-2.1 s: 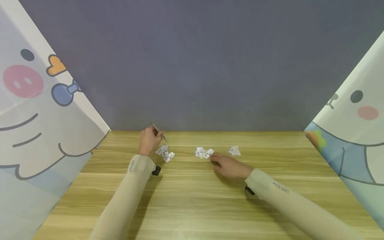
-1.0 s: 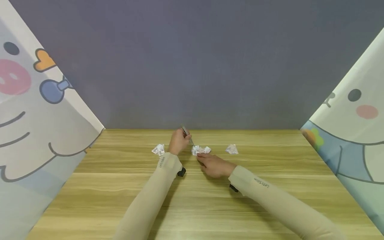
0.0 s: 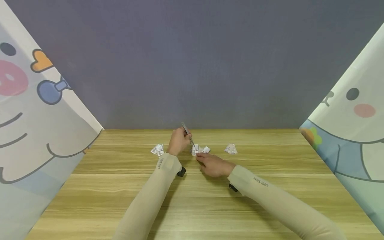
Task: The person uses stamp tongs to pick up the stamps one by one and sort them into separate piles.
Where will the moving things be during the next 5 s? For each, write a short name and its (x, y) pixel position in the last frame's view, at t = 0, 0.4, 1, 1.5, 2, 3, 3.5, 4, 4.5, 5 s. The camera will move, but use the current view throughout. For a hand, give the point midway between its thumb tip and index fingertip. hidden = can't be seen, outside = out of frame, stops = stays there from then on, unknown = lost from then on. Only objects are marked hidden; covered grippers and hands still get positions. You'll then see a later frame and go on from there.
metal stamp tongs: (188, 135) (187, 129) (190, 124) (162, 129) (151, 136) (172, 135) (186, 138) (187, 137) (188, 138) (183, 130)
white stamp with dark print: (195, 149) (196, 143) (200, 141) (172, 145) (160, 149) hidden hidden hidden hidden hidden
pale pinkish stamp: hidden hidden hidden (194, 150) (194, 150) (194, 150) (194, 150) (194, 150) (193, 150) (191, 142)
left hand: (190, 135) (190, 130) (193, 126) (164, 130) (150, 136) (172, 136) (186, 139) (188, 140) (188, 139) (184, 131)
right hand: (197, 164) (201, 160) (226, 150) (219, 158) (205, 162) (198, 161) (195, 162) (196, 164) (196, 164) (199, 162)

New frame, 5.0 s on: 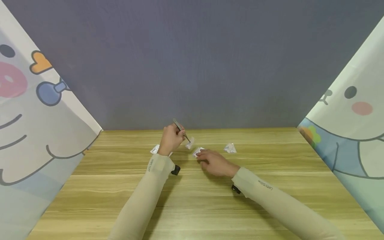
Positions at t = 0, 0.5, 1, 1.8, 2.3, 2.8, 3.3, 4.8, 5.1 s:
metal stamp tongs: (182, 131) (198, 129) (217, 134) (220, 135) (197, 133) (190, 135) (190, 138) stops
pale pinkish stamp: (190, 143) (208, 141) (223, 144) (227, 146) stops
left hand: (184, 132) (200, 130) (218, 134) (221, 137) (199, 134) (191, 136) (191, 137) stops
right hand: (199, 163) (215, 153) (228, 153) (225, 158) (228, 156) (217, 156) (197, 163) stops

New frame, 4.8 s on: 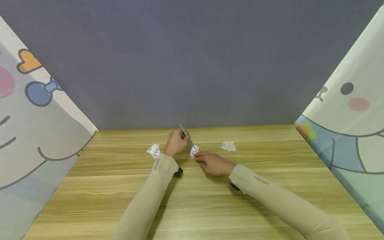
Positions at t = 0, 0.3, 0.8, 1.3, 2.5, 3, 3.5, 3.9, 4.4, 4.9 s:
metal stamp tongs: (187, 136) (188, 137) (181, 130) (159, 123) (155, 135) (178, 137) (182, 138) (186, 138) stops
white stamp with dark print: (194, 151) (195, 151) (189, 143) (171, 137) (156, 151) hidden hidden hidden hidden hidden
left hand: (189, 138) (189, 138) (181, 130) (161, 125) (155, 136) (178, 138) (184, 139) (186, 138) stops

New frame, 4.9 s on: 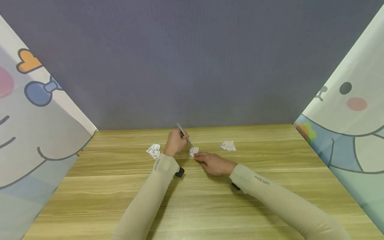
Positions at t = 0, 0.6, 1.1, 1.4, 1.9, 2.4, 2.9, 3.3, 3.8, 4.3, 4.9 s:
metal stamp tongs: (185, 135) (186, 136) (186, 136) (186, 136) (179, 132) (183, 127) (203, 128) (215, 129) (220, 134) (216, 132) (193, 132)
pale printed stamp: (193, 151) (193, 151) (193, 151) (193, 150) (188, 145) (194, 140) (212, 140) (224, 145) (226, 141) (221, 142) (221, 142)
left hand: (186, 136) (186, 137) (187, 138) (187, 138) (181, 132) (186, 127) (205, 128) (218, 129) (222, 133) (218, 131) (195, 133)

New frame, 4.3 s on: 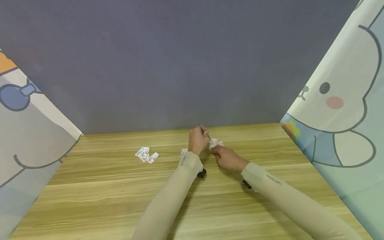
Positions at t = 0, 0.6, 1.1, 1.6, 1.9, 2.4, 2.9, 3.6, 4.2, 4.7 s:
metal stamp tongs: (206, 133) (182, 133) (174, 137) (172, 138) (174, 137) (178, 138) (176, 138) (178, 131) (191, 123) (207, 131)
pale printed stamp: (184, 153) (184, 153) (184, 153) (184, 153) (184, 153) (184, 153) (184, 153) (188, 145) (203, 135) (213, 144)
left hand: (207, 132) (184, 135) (176, 138) (174, 138) (176, 139) (180, 139) (177, 140) (180, 131) (194, 123) (208, 131)
right hand: (213, 155) (213, 155) (209, 154) (187, 162) (187, 164) (186, 164) (186, 165) (192, 158) (213, 150) (219, 153)

